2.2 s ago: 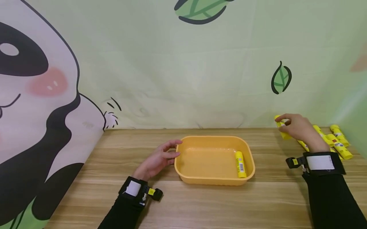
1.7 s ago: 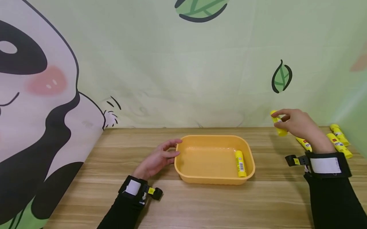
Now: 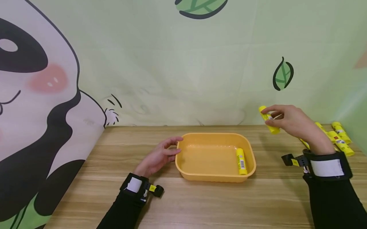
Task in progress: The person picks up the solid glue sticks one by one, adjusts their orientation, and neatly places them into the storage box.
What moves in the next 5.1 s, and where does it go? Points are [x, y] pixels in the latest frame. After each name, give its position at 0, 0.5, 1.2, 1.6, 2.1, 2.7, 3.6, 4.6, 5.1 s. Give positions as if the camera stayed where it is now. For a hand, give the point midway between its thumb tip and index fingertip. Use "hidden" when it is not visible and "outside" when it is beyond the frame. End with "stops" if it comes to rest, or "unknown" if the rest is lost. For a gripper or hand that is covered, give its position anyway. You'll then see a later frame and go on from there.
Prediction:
yellow glue stick: [269, 120] [266, 120] [263, 121] [261, 122] [258, 123] [252, 126] [240, 136] [235, 138] [234, 143]
right hand: [255, 117] [252, 118] [250, 119] [248, 120] [245, 121] [240, 125] [229, 134] [224, 138] [223, 142]

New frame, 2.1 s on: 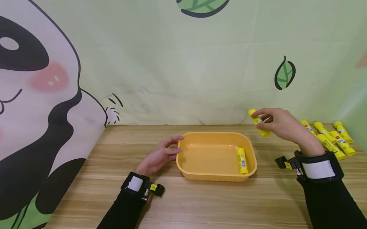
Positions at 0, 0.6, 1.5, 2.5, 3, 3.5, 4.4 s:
yellow glue stick: [259, 123] [253, 126] [241, 135] [236, 137] [235, 143] [233, 143] [234, 148]
right hand: [246, 121] [241, 125] [230, 134] [225, 137] [224, 141] [221, 142] [219, 144]

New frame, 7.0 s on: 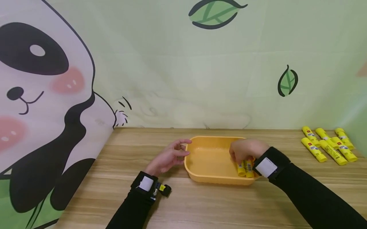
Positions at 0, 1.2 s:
right hand: [230, 160] [260, 130]

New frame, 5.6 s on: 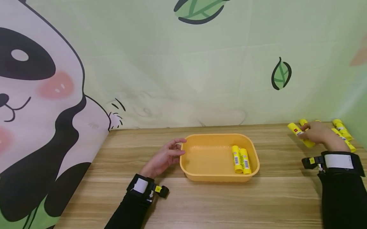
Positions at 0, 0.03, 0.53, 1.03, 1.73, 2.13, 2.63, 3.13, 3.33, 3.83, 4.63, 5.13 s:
yellow glue stick: hidden hidden hidden [290, 126] [279, 128] [275, 128] [270, 131] [262, 132] [260, 133] [258, 134] [250, 138] [246, 140]

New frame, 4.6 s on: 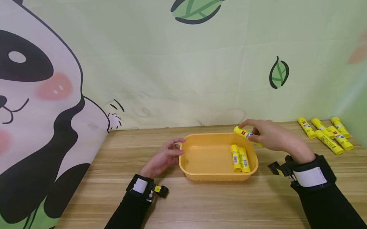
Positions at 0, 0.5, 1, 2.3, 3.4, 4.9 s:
yellow glue stick: [249, 137] [245, 139] [241, 141] [236, 144] [234, 149] [228, 159]
right hand: [236, 132] [232, 135] [229, 140] [225, 141] [221, 148] [219, 151]

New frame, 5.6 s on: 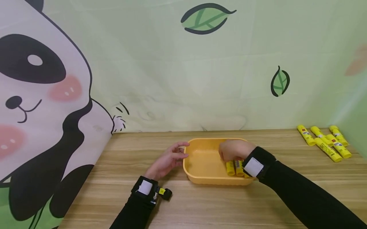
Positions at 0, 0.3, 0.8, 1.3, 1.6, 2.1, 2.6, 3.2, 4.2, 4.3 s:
right hand: [220, 157] [219, 158] [218, 158] [217, 159] [217, 159] [215, 153] [219, 143] [229, 138] [249, 128] [253, 127]

